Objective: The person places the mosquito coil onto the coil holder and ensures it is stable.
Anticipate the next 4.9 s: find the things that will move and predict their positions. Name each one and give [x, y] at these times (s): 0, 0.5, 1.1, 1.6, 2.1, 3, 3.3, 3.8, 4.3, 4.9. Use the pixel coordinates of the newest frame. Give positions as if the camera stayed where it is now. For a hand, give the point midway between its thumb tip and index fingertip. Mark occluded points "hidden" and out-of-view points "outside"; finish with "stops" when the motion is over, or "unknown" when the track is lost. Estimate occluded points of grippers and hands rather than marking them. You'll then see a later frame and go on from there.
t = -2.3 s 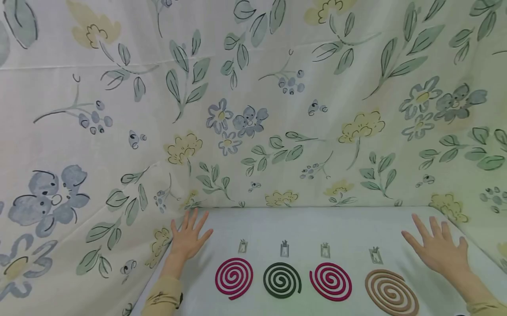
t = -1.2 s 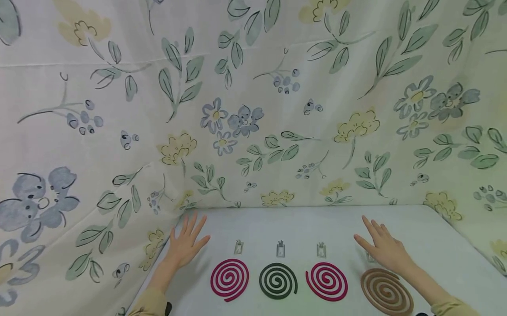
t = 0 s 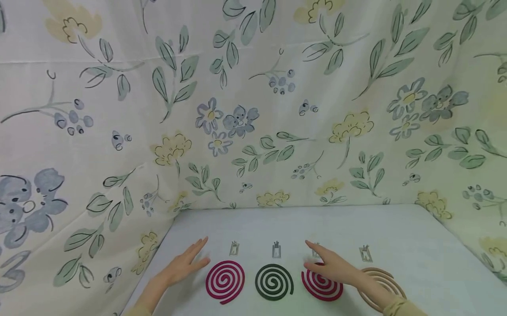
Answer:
left hand: [207, 249] [208, 260] [210, 269] [209, 277] [209, 283] [213, 284] [213, 283] [210, 282] [211, 279] [212, 277]
right hand: [305, 253] [292, 258] [275, 261] [261, 265] [249, 269] [242, 270] stops

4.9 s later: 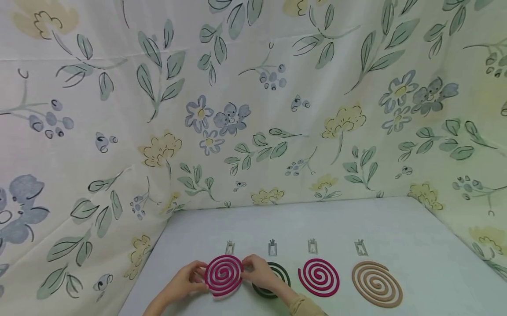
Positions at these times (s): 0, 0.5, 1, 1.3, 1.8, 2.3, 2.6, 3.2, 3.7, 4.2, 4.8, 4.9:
magenta mosquito coil: [223, 274] [224, 266] [224, 256] [225, 251] [225, 242] [226, 234] [227, 230] [228, 229] [230, 235] [231, 238] stops
left hand: [207, 278] [207, 269] [205, 256] [206, 250] [203, 242] [205, 239] [209, 238] [211, 236] [214, 241] [216, 244] stops
right hand: [239, 273] [241, 267] [242, 259] [243, 252] [242, 247] [242, 240] [242, 237] [243, 235] [244, 240] [245, 244] stops

